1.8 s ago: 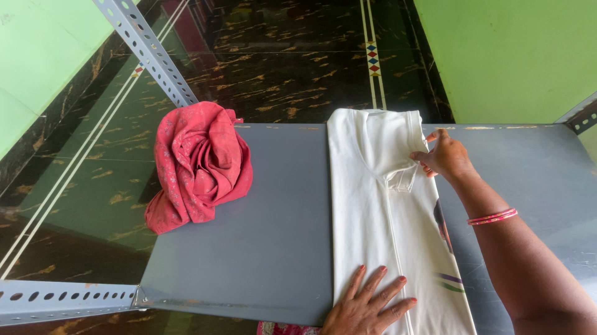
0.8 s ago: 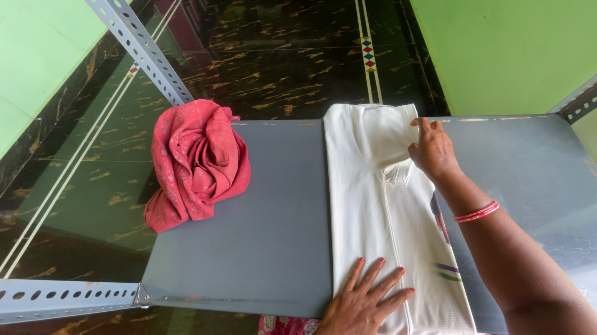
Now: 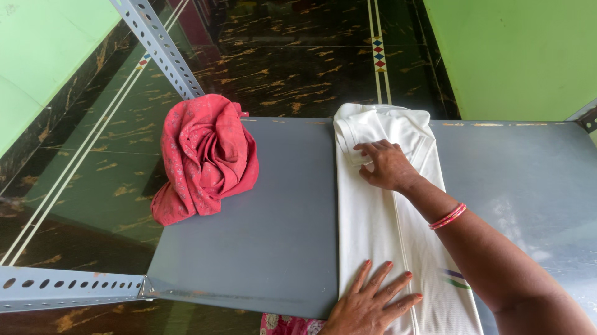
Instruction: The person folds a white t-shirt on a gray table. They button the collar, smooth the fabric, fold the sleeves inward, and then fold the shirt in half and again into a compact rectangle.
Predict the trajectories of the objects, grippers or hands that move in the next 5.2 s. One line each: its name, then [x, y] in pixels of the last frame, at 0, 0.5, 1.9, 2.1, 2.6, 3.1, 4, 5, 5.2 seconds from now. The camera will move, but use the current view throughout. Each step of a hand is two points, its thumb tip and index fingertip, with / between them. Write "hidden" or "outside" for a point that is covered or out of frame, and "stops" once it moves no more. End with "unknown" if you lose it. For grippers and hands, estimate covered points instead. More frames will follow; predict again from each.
white t-shirt: [396, 221] [391, 215] [384, 214] [386, 213] [389, 212] [390, 214] [397, 254] [410, 274] [414, 293]
left hand: [403, 324]/[419, 293] [358, 137]/[353, 126] [400, 273]/[404, 243] [396, 289]/[408, 267] [398, 312]/[417, 292] [398, 313]/[412, 299] outside outside outside
right hand: [366, 168]/[357, 149] [378, 160]/[371, 150] [397, 110]/[393, 107] [390, 115]/[393, 112] [390, 103]/[397, 99] [404, 94]/[410, 93] outside outside outside

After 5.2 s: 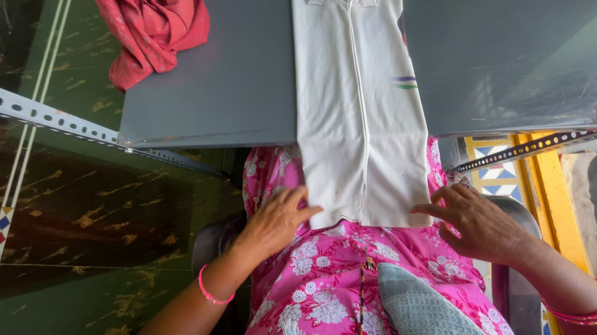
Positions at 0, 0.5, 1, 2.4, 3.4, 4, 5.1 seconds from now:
white t-shirt: [358, 82] [357, 80] [355, 80] [354, 85] [350, 61] [343, 63] [344, 60]
left hand: [302, 215]/[323, 212] [353, 213]/[345, 207] [343, 206]/[340, 199] [322, 202]/[352, 183] [310, 102]/[295, 61] [308, 137]/[292, 111] [294, 159]/[308, 132]
right hand: [432, 225]/[411, 206] [373, 230]/[369, 205] [375, 209]/[372, 199] [414, 192]/[385, 177] [416, 111]/[431, 86] [380, 92]/[389, 53] [387, 169]/[357, 122]

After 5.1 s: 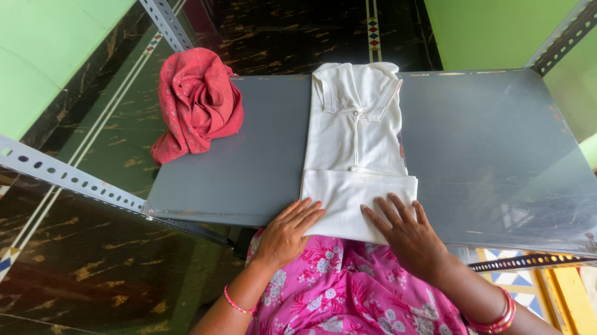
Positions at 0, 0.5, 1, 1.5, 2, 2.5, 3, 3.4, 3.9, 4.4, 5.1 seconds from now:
white t-shirt: [358, 156] [353, 180] [353, 166] [354, 153] [352, 173] [354, 150] [353, 148] [351, 150] [350, 150] [349, 150] [346, 182]
left hand: [306, 232]/[322, 210] [309, 261]/[324, 254] [308, 234]/[314, 220] [316, 213]/[315, 201] [304, 239]/[322, 231] [309, 184]/[306, 190] [310, 206]/[291, 174] [347, 179]/[344, 155] [314, 188]/[296, 162] [299, 200]/[316, 185] [302, 224]/[314, 207]
right hand: [390, 253]/[365, 207] [404, 276]/[384, 261] [411, 231]/[400, 216] [395, 201]/[388, 193] [410, 251]/[391, 238] [401, 181]/[400, 188] [402, 196]/[417, 169] [355, 178]/[355, 153] [390, 177]/[407, 147] [391, 210]/[376, 186] [399, 232]/[384, 210]

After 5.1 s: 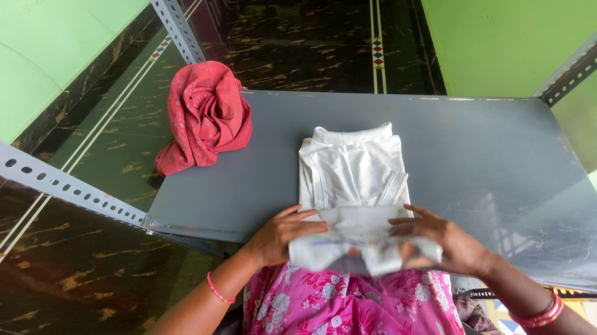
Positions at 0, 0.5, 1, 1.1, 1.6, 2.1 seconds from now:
white t-shirt: [356, 200] [357, 169] [354, 171] [354, 166] [352, 163] [360, 155]
left hand: [309, 242]/[323, 224] [317, 169]/[314, 152] [350, 163]/[347, 140] [341, 158]/[337, 137] [316, 195]/[309, 168] [317, 137]/[312, 116]
right hand: [410, 256]/[395, 231] [393, 159]/[393, 158] [349, 170]/[352, 141] [353, 164]/[359, 138] [392, 187]/[399, 156] [408, 132]/[403, 133]

